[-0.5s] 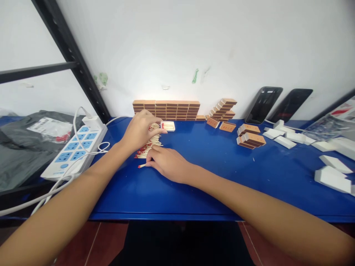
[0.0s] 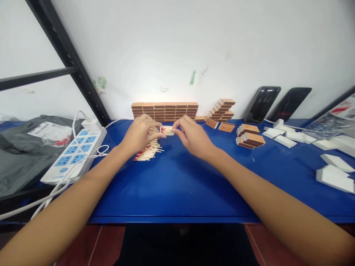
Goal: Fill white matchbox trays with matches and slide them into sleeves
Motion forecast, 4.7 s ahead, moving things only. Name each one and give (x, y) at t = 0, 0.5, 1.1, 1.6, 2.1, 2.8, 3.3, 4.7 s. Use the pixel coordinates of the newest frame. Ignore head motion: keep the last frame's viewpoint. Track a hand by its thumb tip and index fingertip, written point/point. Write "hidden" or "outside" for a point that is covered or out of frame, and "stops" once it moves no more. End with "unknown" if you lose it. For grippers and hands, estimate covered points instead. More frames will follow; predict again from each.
small bunch of red-tipped matches: hidden hidden hidden hidden hidden hidden (142, 164) (156, 154)
right hand: (173, 130)/(173, 132) (175, 129)/(175, 131) (176, 128)/(175, 130) (175, 130)/(175, 132) (175, 130)/(174, 130) (145, 166)/(143, 164) (144, 165)/(144, 166) (160, 152)/(161, 153)

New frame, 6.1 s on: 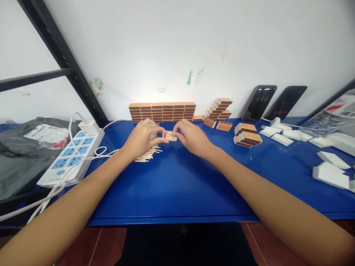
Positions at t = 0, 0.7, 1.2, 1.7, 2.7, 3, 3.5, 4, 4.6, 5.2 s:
white matchbox tray full of matches: (170, 136) (164, 128) (164, 128) (165, 129) (168, 133) (169, 134) (170, 136) stops
small bunch of red-tipped matches: hidden hidden hidden (141, 165) (168, 131) (169, 133) (170, 136) stops
left hand: (170, 143)/(166, 134) (162, 132)/(158, 125) (163, 133)/(159, 125) (164, 134)/(159, 126) (167, 138)/(163, 129) (168, 140)/(165, 130) (170, 142)/(166, 133) (170, 143)/(166, 133) (173, 145)/(169, 137) (171, 143)/(167, 134)
right hand: (174, 133)/(175, 134) (152, 155)/(152, 156) (143, 168)/(142, 166) (139, 169)/(143, 166) (173, 130)/(173, 132) (174, 133)/(173, 133) (172, 134)/(172, 134) (172, 134)/(173, 135) (170, 136)/(172, 137) (173, 134)/(174, 135)

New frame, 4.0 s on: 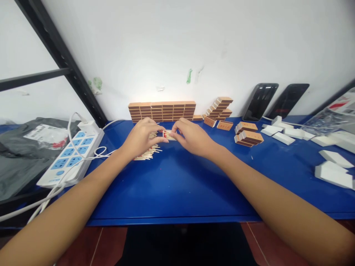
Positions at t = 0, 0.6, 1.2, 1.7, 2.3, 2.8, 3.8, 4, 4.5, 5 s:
white matchbox tray full of matches: (170, 135) (172, 138) (171, 136) (170, 135) (164, 127) stops
red-tipped match: hidden hidden hidden hidden hidden (133, 175) (141, 174) (141, 165) hidden hidden
left hand: (170, 143)/(166, 133) (173, 145)/(169, 136) (170, 143)/(167, 133) (170, 140)/(167, 133) (163, 132)/(158, 125) stops
right hand: (172, 133)/(173, 135) (170, 135)/(171, 136) (173, 133)/(174, 134) (172, 134)/(175, 137) (146, 161)/(149, 162) (143, 165)/(145, 167) (141, 171)/(141, 174) (147, 169)/(138, 169) (141, 169)/(143, 170) (141, 168)/(144, 168)

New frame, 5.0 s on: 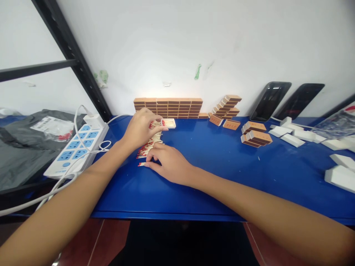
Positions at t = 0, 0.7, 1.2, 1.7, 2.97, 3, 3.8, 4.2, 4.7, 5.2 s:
white matchbox tray full of matches: (169, 123) (168, 126) (174, 131) (174, 130) (177, 134) (177, 137) (179, 145) (179, 145) (177, 136) (177, 134)
orange matchbox sleeve: (216, 120) (216, 120) (216, 120) (216, 120) hidden hidden (212, 123) (213, 121) (203, 123) (190, 133)
small bunch of red-tipped matches: (144, 164) (167, 132) (174, 130) (174, 129) hidden hidden hidden hidden hidden hidden
left hand: (168, 128)/(163, 121) (167, 129)/(163, 123) (173, 137)/(170, 128) (174, 136)/(170, 129) (176, 141)/(172, 132) (176, 143)/(172, 134) (178, 152)/(174, 144) (179, 152)/(174, 143) (177, 143)/(172, 136) (176, 142)/(171, 133)
right hand: (146, 163)/(148, 164) (171, 133)/(171, 135) (177, 127)/(176, 129) (177, 130)/(177, 131) (197, 112)/(196, 115) (202, 110)/(201, 113) (204, 114)/(205, 113) (209, 112)/(212, 112) (205, 119)/(207, 123) (193, 125)/(192, 130)

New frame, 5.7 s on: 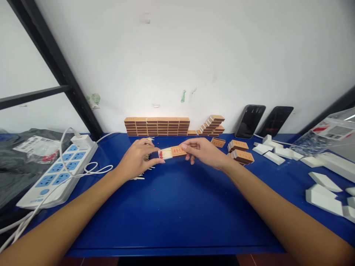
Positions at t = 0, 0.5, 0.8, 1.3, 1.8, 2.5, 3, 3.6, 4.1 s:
white matchbox tray full of matches: (166, 154) (163, 162) hidden hidden hidden hidden hidden hidden hidden
orange matchbox sleeve: (178, 151) (171, 158) (169, 163) (171, 160) (215, 153) stops
white matchbox tray: (259, 151) (259, 151) (259, 151) (259, 151) (259, 150) (259, 149) (258, 149) (186, 161) (181, 156)
white matchbox tray: (264, 148) (264, 148) (264, 148) (264, 148) hidden hidden (262, 145) (185, 170) (185, 175)
left hand: (164, 162)/(162, 151) (168, 173)/(165, 155) (168, 181)/(164, 158) (167, 169)/(167, 158) (151, 146)/(150, 139) (153, 147)/(152, 142) (153, 146)/(153, 142) (150, 145)/(150, 142) (153, 147)/(153, 143)
right hand: (179, 145)/(179, 150) (171, 150)/(166, 155) (168, 153)/(161, 161) (174, 171)/(169, 153) (217, 157)/(216, 149) (258, 142)/(265, 143) (254, 148)/(259, 146) (182, 169)/(184, 156) (182, 160)/(178, 152)

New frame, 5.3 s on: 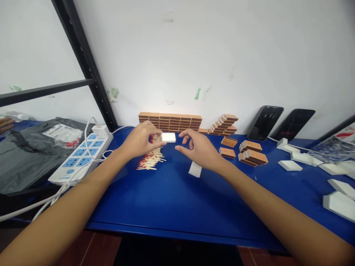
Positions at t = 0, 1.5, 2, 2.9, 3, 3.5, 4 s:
white matchbox tray: (169, 137) (184, 158) (185, 158) (186, 156) (186, 157) (185, 157) (183, 155)
left hand: (167, 144)/(164, 136) (177, 163)/(175, 154) (178, 164)/(175, 156) (178, 163)/(175, 154) stops
right hand: (175, 150)/(176, 141) (185, 159)/(189, 159) (185, 159)/(188, 160) (186, 156)/(187, 159) (185, 159)/(186, 162) (183, 159)/(187, 163) (183, 158)/(184, 160)

